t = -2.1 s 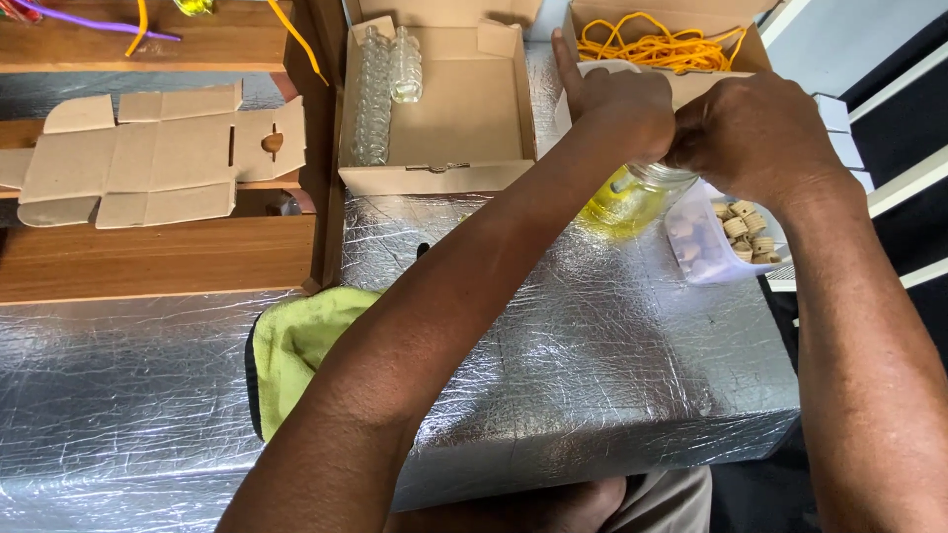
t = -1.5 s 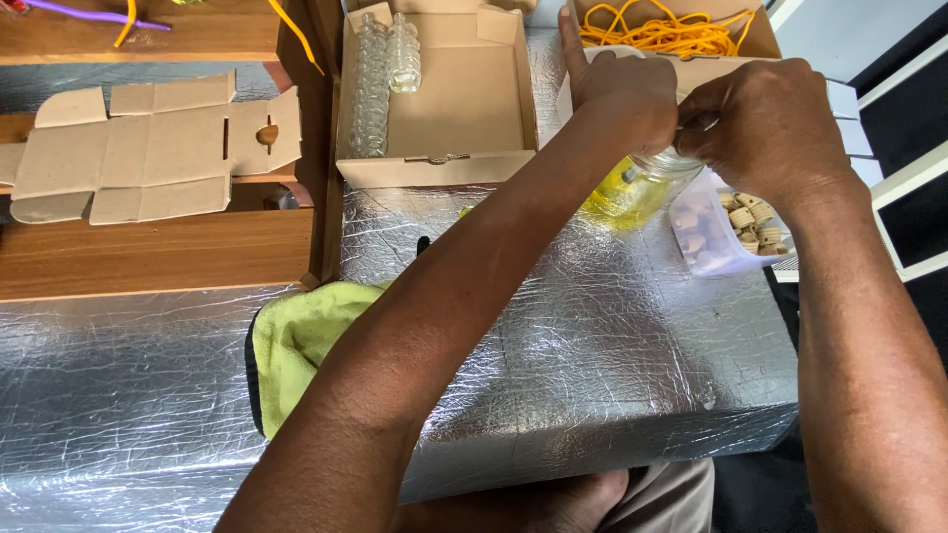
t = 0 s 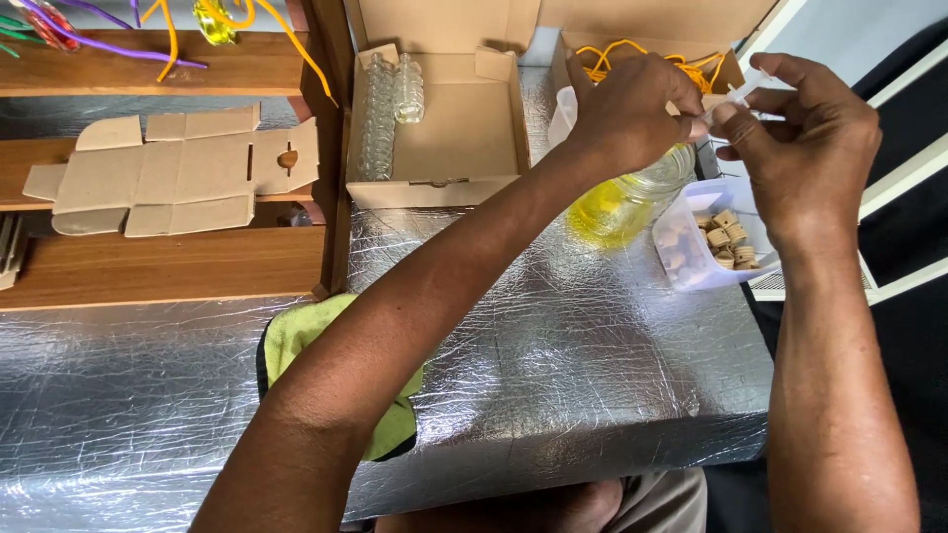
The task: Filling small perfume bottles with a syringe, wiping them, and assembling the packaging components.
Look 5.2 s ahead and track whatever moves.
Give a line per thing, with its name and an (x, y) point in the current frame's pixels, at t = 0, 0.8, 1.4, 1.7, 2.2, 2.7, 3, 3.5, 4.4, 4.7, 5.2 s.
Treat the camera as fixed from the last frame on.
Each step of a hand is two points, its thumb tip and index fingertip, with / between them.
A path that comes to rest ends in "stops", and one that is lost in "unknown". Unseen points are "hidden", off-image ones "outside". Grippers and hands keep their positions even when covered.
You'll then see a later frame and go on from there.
clear plastic syringe: (720, 107) (661, 150) (662, 151) (663, 151) (664, 152) (704, 115) (729, 125) (605, 153) (516, 186) (514, 190) (510, 193)
left hand: (707, 130)/(695, 129) (619, 167)/(629, 143) (636, 161)/(635, 138) (641, 156)/(638, 144) (658, 181)/(641, 135) (691, 148)/(660, 144) (640, 147)/(629, 106) (480, 257)/(465, 230) (486, 263)/(486, 240) stops
right hand: (711, 105)/(750, 65) (670, 162)/(668, 148) (649, 162)/(656, 132) (662, 160)/(661, 134) (681, 135)/(683, 125) (682, 129)/(725, 90) (720, 126)/(764, 88) (604, 149)/(636, 100) (517, 181)/(548, 137) (515, 183)/(542, 139) (511, 188)/(537, 143)

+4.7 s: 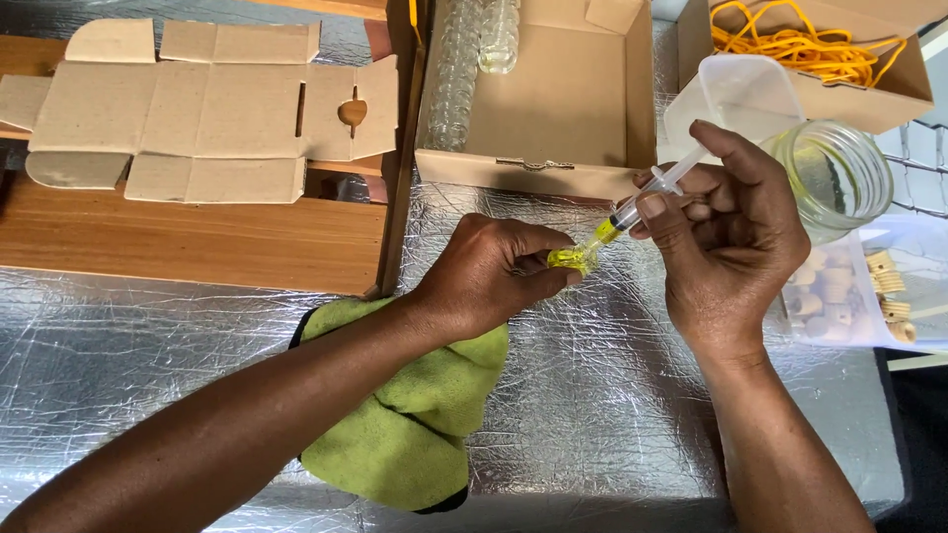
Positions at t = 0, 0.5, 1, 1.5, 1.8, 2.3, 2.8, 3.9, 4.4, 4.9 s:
clear plastic syringe: (646, 197) (640, 200) (635, 202) (634, 203) (632, 205) (632, 206) (632, 206) (643, 207) (621, 213) (867, 71)
small glass perfume bottle: (570, 259) (568, 260) (566, 260) (566, 260) (566, 260) (567, 260) (568, 259) (561, 251) (558, 249) (552, 251)
left hand: (580, 278)/(584, 259) (581, 278)/(584, 257) (580, 274)/(577, 255) (582, 272)/(572, 263) (578, 273)/(580, 253) (578, 272)/(568, 265) (577, 274)/(579, 253) (567, 269)/(568, 238) (564, 266)/(570, 235) (556, 270)/(560, 233)
right hand: (652, 189)/(705, 133) (643, 194)/(698, 138) (630, 204)/(680, 145) (631, 204)/(677, 150) (631, 205)/(676, 149) (634, 204)/(675, 152) (631, 203)/(671, 155) (655, 208)/(692, 166) (625, 217)/(660, 176) (899, 37)/outside

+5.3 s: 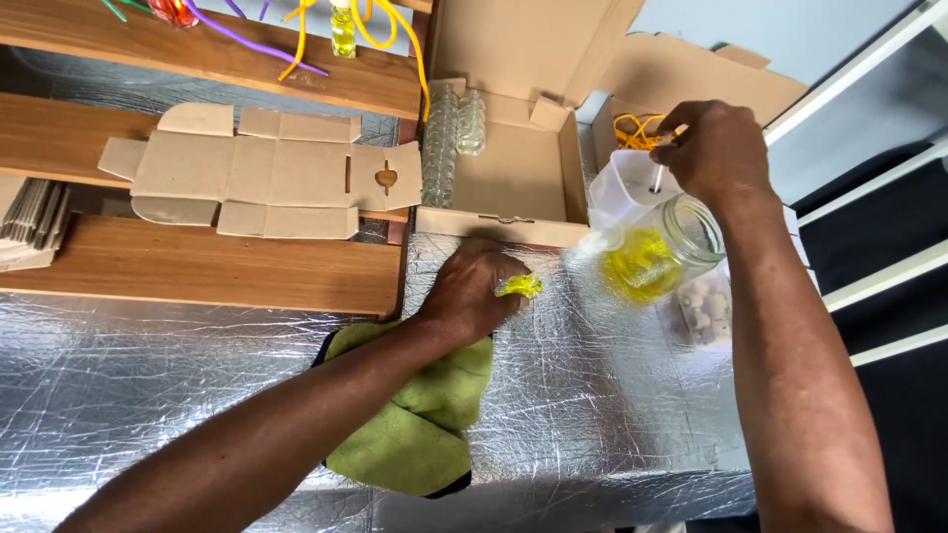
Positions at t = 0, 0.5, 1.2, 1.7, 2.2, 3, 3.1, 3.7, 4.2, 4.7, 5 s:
glass jar of yellow liquid: (662, 250) (662, 250) (662, 250) (654, 253) (659, 248) (685, 239) stops
plastic tub of wooden caps: (707, 308) (707, 308) (707, 308) (707, 308) (707, 308) (750, 308) (751, 306) (754, 314) stops
right hand: (661, 154)/(659, 133) (616, 173)/(654, 174) (615, 156)/(656, 145) (647, 269)/(665, 190) (663, 268)/(667, 191) (735, 339)/(754, 347) (718, 343)/(750, 313) (607, 233)/(594, 227) (615, 231)/(600, 225) (553, 258)/(534, 246) (554, 262)/(530, 248)

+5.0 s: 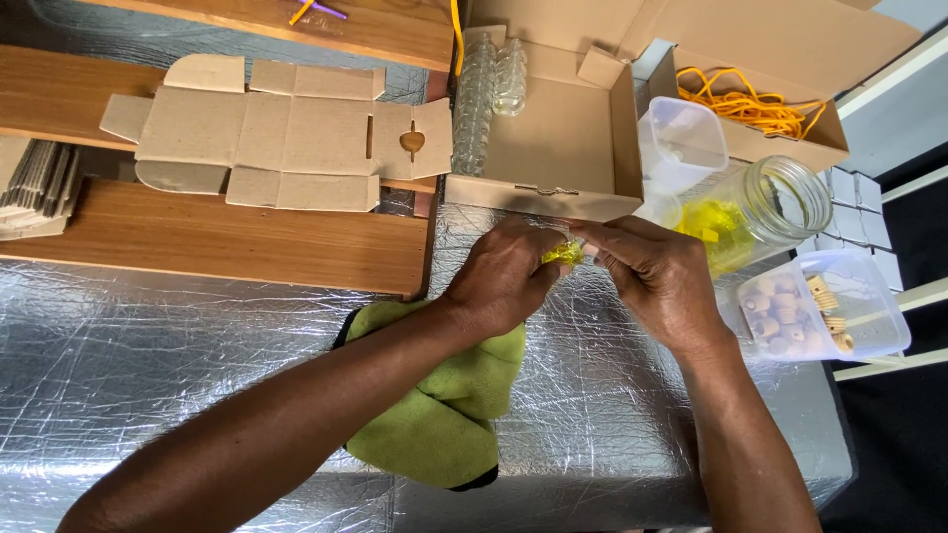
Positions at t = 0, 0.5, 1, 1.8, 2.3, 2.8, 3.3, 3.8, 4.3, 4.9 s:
small glass perfume bottle: (561, 255) (562, 255) (565, 254) (559, 254) (571, 243) (608, 252) (583, 259) (560, 267) (560, 265) (553, 268)
green cloth with black trim: (436, 398) (436, 398) (436, 398) (436, 398) (436, 398) (441, 403) (572, 348) (531, 366) (533, 359) (536, 368)
small translucent bottle stopper: (582, 246) (582, 245) (579, 243) (570, 239) (581, 225) (627, 227) hidden hidden hidden hidden
left hand: (556, 269)/(567, 249) (554, 269)/(569, 253) (556, 269)/(569, 256) (557, 260)/(567, 247) (571, 262)/(571, 250) (508, 367)/(491, 345) (582, 241)/(585, 259) (552, 230)/(527, 284) (563, 231)/(549, 250) (587, 256)/(558, 231)
right hand: (595, 241)/(568, 225) (597, 241)/(573, 232) (596, 244)/(573, 236) (557, 272)/(576, 224) (570, 267)/(585, 222) (601, 270)/(625, 214) (574, 269)/(581, 208) (572, 277)/(562, 223) (575, 267)/(567, 246) (556, 277)/(558, 284)

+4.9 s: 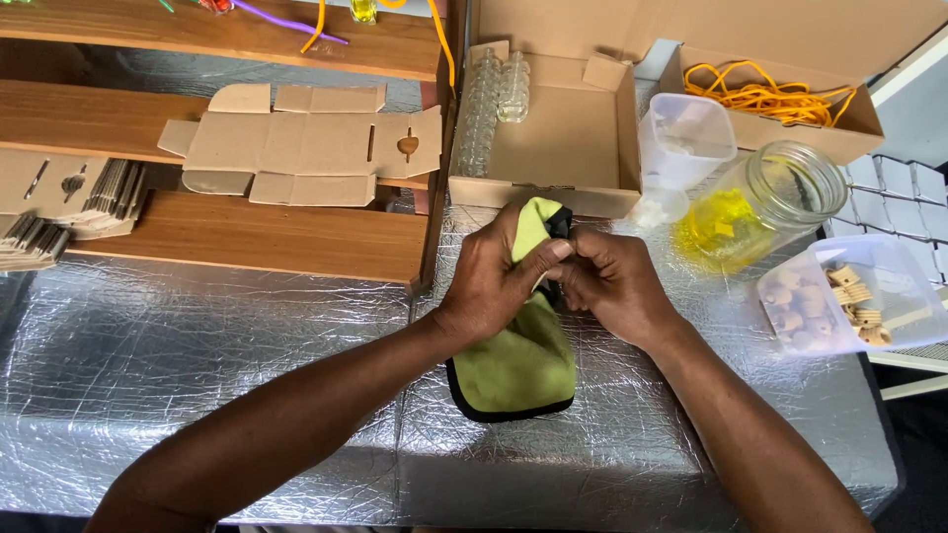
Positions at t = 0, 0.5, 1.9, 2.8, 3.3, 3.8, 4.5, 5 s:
small glass perfume bottle: (542, 253) (536, 256) (621, 196) (609, 220) (578, 206) (574, 221) (617, 322) (608, 327)
green cloth with black trim: (514, 341) (508, 338) (522, 347) (391, 414) stops
small translucent bottle stopper: hidden hidden (633, 167) (594, 194) (564, 185) (564, 198) (618, 299) (612, 304)
left hand: (569, 239)/(546, 218) (519, 198)/(524, 241) (587, 281)/(608, 244) (524, 322)/(543, 242) (580, 216)/(575, 177) (575, 228)/(572, 204) (611, 325)/(618, 303) (604, 337)/(611, 320)
right hand: (550, 265)/(553, 271) (526, 280)/(536, 245) (599, 216)/(647, 171) (633, 229)/(591, 201) (605, 221)/(568, 209) (649, 191)/(622, 189) (642, 194)/(629, 181) (633, 199)/(622, 181)

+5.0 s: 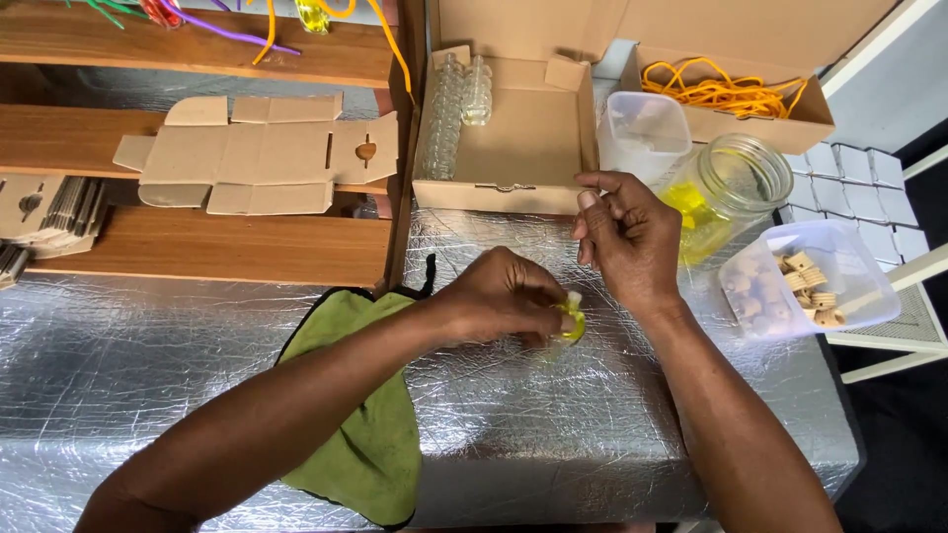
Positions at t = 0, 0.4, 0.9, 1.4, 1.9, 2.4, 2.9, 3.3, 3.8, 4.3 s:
small glass perfume bottle: (570, 321) (522, 214) (535, 238) (552, 246) (576, 294) (571, 317) (572, 326) (547, 235) (551, 256) (540, 267)
small translucent bottle stopper: (573, 299) (510, 194) (528, 216) (543, 226) (574, 274) (575, 294) (575, 303) (537, 215) (550, 231) (550, 259)
left hand: (566, 332)/(574, 315) (522, 227)/(524, 204) (534, 245)/(538, 229) (542, 248)/(553, 244) (569, 302)/(575, 282) (570, 324)/(578, 311) (574, 333)/(576, 320) (537, 243)/(544, 225) (552, 267)/(552, 237) (540, 277)/(545, 252)
right hand: (589, 196)/(578, 179) (588, 195)/(578, 180) (590, 194)/(580, 178) (589, 194)/(578, 181) (579, 201)/(566, 200) stops

